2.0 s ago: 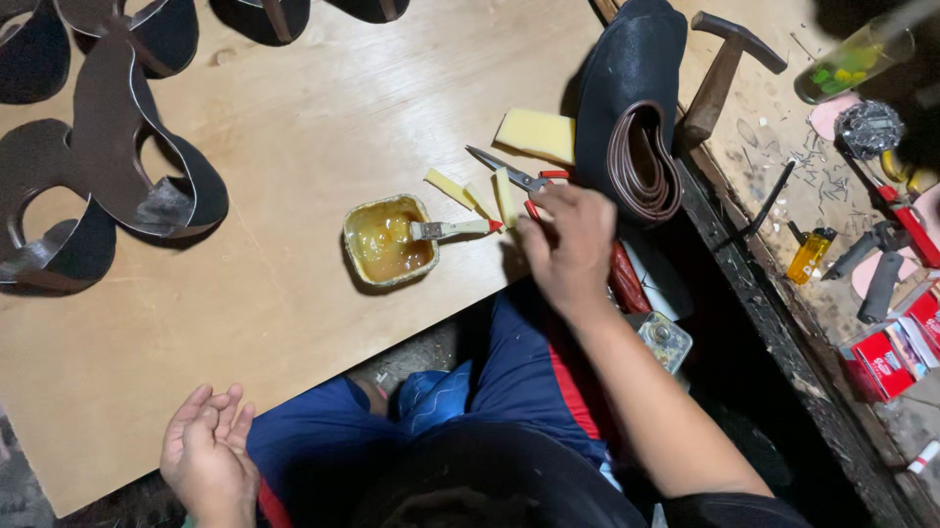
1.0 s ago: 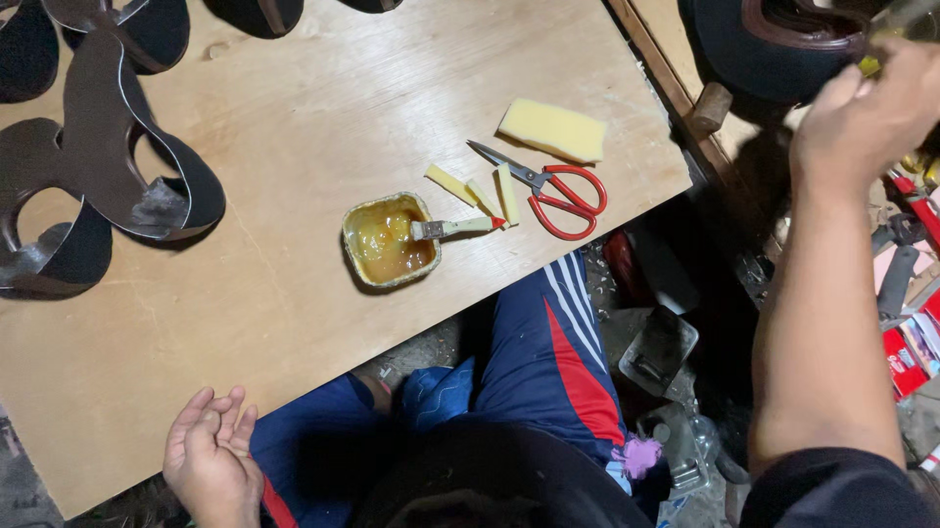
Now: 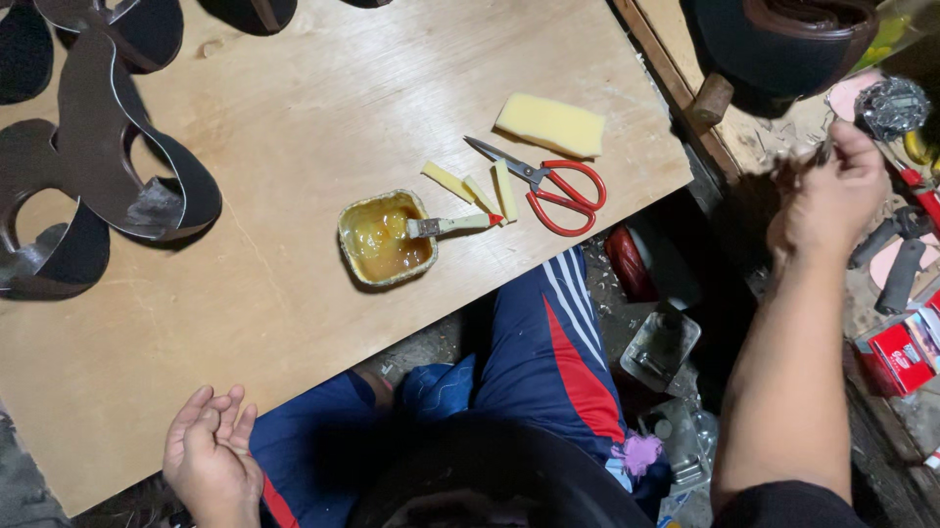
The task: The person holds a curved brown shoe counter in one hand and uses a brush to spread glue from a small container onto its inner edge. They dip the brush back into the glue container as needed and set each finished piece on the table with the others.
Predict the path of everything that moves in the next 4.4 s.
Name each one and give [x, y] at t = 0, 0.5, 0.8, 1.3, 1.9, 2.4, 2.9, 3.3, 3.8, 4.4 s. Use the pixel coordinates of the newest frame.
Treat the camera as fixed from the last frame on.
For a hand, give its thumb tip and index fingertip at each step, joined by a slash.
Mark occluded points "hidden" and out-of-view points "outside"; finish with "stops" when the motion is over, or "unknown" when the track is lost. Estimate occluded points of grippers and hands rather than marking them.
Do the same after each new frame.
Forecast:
thin black pen-like tool: [822, 153] [700, 186] [669, 150] [721, 136] [717, 165] [740, 148] stops
left hand: [206, 414]/[205, 393] [193, 420]/[189, 397] [189, 422]/[184, 400] [180, 423]/[176, 400] [150, 434]/[147, 408] [123, 446]/[121, 417] [121, 446]/[119, 417] [125, 444]/[123, 415] [122, 443]/[119, 414] [115, 445]/[115, 415]
right hand: [816, 140]/[837, 125] [645, 191]/[652, 180] [661, 181]/[658, 172] [719, 141]/[715, 135] [662, 171]/[668, 162] [666, 163]/[673, 156] [671, 162]/[675, 160] [671, 160]/[676, 157] stops

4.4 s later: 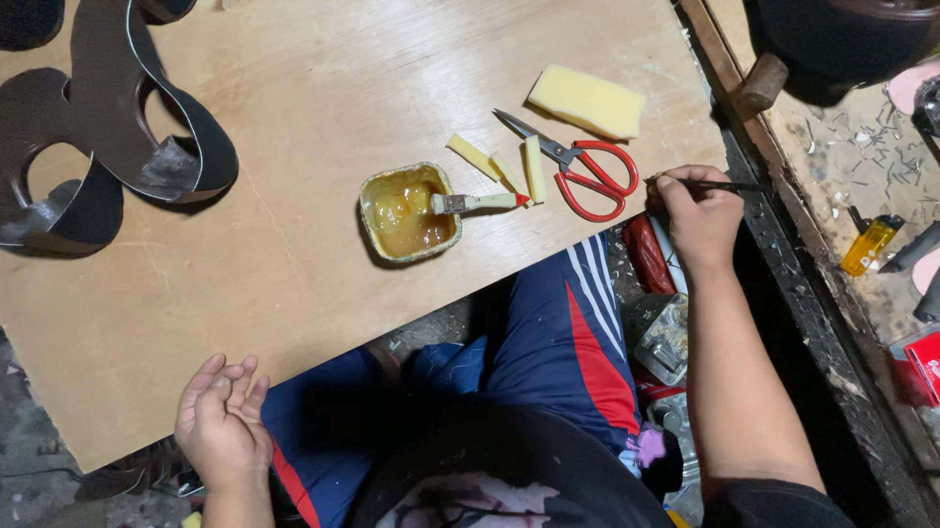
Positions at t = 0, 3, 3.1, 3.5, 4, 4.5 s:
stack of nested black shoe uppers: [846, 37] outside outside outside outside hidden
thin black pen-like tool: [711, 183] [885, 193] stops
curved brown and black shoe upper: hidden hidden hidden [413, 336] [270, 418] [317, 418]
left hand: [220, 381]/[217, 359] [217, 349]/[226, 335] [211, 354]/[224, 337] [315, 324]/[340, 300] [373, 338]/[380, 317] [412, 343]/[380, 316]
right hand: [671, 177]/[672, 175] [937, 28]/outside outside [620, 255]/[597, 254] [449, 350]/[422, 318] [441, 344]/[424, 326]

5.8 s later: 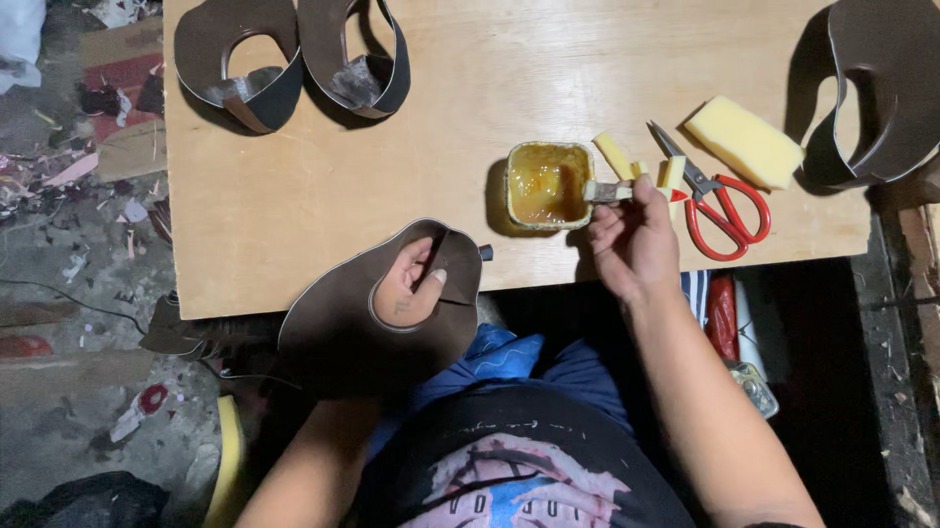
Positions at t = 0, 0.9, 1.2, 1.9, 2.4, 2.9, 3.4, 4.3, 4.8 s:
glue brush with red-tipped handle: [634, 192] [593, 187] [570, 279] [481, 276] [470, 277] [474, 275] [445, 272] [519, 256] [578, 185]
left hand: [440, 274]/[429, 238] [430, 273]/[432, 236] [431, 273]/[433, 240] [425, 280]/[437, 254] [421, 280]/[420, 239] [423, 291]/[447, 253] [429, 289]/[449, 268] [430, 293]/[443, 238] [422, 279]/[429, 232]
right hand: [645, 177]/[624, 187] [583, 193]/[586, 175] [576, 286]/[578, 268] [489, 283]/[486, 273] [478, 281]/[477, 268] [478, 277]/[476, 267] [451, 284]/[450, 265] [520, 266]/[522, 247] [574, 194]/[589, 183]

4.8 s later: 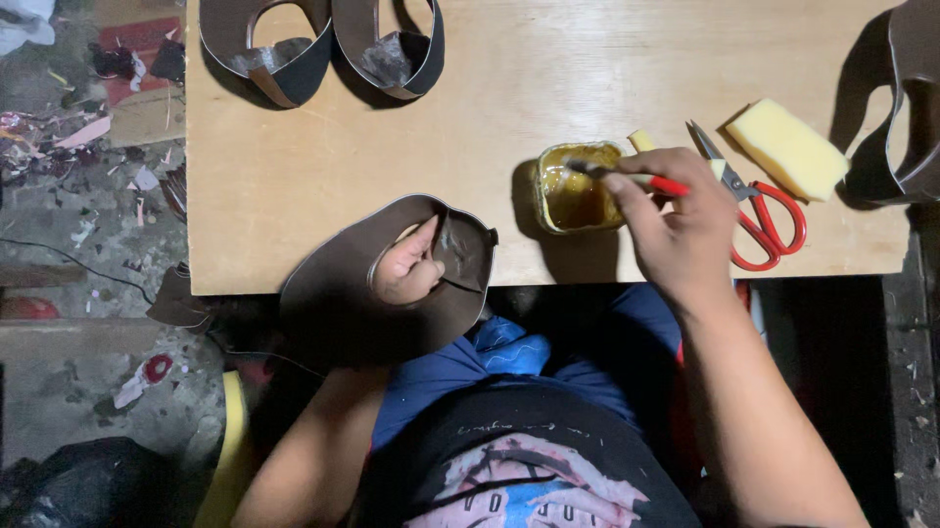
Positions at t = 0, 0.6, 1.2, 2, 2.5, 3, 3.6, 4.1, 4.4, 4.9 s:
curved brown and black shoe upper: [389, 283] [405, 287] [401, 296] [388, 310] [397, 316] [397, 321] [392, 321] [395, 341] [407, 341] [382, 276]
glue brush with red-tipped handle: [627, 176] [529, 271] [532, 291] [548, 313] [555, 303] [549, 288] [536, 318] [547, 318] [561, 310] [611, 186]
left hand: [442, 264]/[452, 217] [465, 278]/[488, 238] [453, 270]/[459, 225] [442, 270]/[446, 224] [463, 281]/[478, 242] [461, 284]/[478, 246] [452, 273]/[453, 236] [443, 287]/[452, 252] [448, 277]/[462, 241] [434, 243]/[441, 210]
right hand: [611, 186]/[627, 176] [529, 286]/[532, 264] [527, 312]/[530, 291] [542, 331]/[541, 313] [554, 322]/[555, 301] [552, 306]/[552, 288] [546, 343]/[536, 326] [550, 337]/[545, 322] [560, 327]/[560, 315] [598, 196]/[612, 183]

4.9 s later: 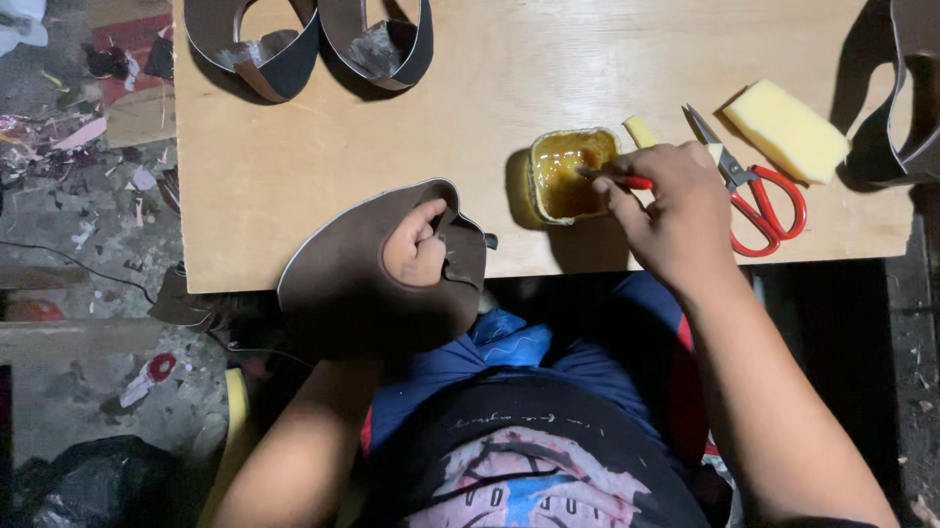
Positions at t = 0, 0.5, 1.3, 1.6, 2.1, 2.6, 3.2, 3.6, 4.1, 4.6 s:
curved brown and black shoe upper: [385, 273] [390, 240] [402, 265] [385, 230] [386, 204] [403, 193] [422, 194] [416, 228] [408, 254] [409, 271]
glue brush with red-tipped handle: [613, 176] [567, 256] [516, 265] [579, 232] [617, 166] [481, 260] [492, 249] [503, 274] [477, 242] [491, 262]
left hand: [435, 238]/[442, 205] [441, 227]/[452, 198] [454, 247]/[468, 201] [433, 221]/[443, 193] [435, 216]/[452, 207] [450, 217]/[459, 205] [466, 212]/[463, 188] [448, 228]/[458, 206] [438, 245]/[460, 194] [448, 253]/[473, 200]
right hand: [599, 187]/[613, 173] [570, 271]/[572, 253] [518, 282]/[520, 271] [561, 247]/[570, 234] [603, 181]/[617, 164] [490, 293]/[487, 273] [502, 298]/[494, 274] [506, 290]/[502, 278] [496, 282]/[490, 265] [506, 304]/[505, 288]

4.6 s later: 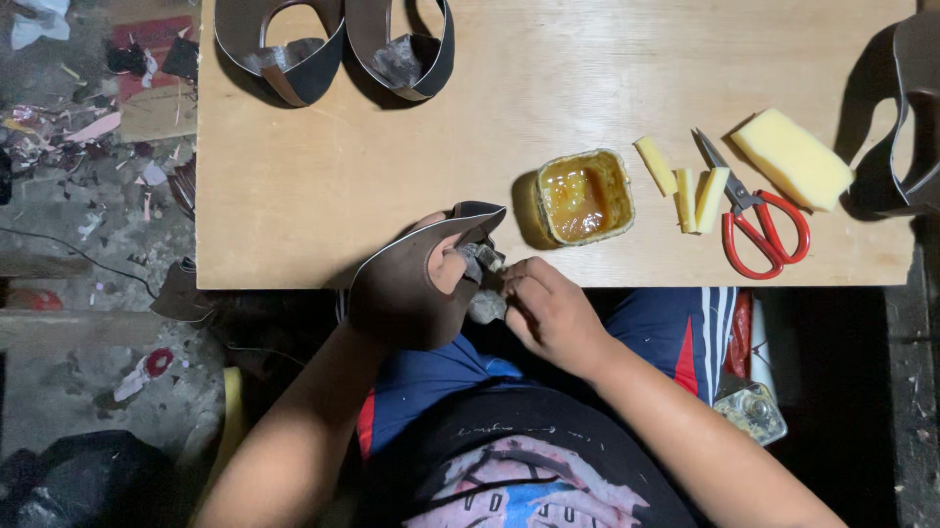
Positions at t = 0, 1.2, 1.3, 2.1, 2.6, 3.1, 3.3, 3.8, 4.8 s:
curved brown and black shoe upper: [420, 277] [404, 272] [395, 267] [411, 233] [388, 221] [383, 239] [398, 257] [483, 283] outside
glue brush with red-tipped handle: [498, 273] [479, 279] [484, 286] [495, 280] [471, 242] [670, 218] [677, 205] [657, 206] [657, 206]
left hand: [458, 262]/[485, 213] [443, 247]/[457, 226] [437, 252]/[452, 222] [440, 252]/[442, 215] [441, 248]/[448, 217] [429, 253]/[452, 226] [450, 270]/[473, 243] [511, 297]/[534, 268] [392, 223]/[395, 206]
right hand: [510, 314]/[509, 299] [499, 305]/[488, 297] [497, 303]/[485, 295] [499, 289]/[507, 281] [475, 256]/[481, 249] [684, 225]/[717, 213] [703, 200]/[725, 193] [563, 260]/[559, 236] [630, 26]/[632, 10]

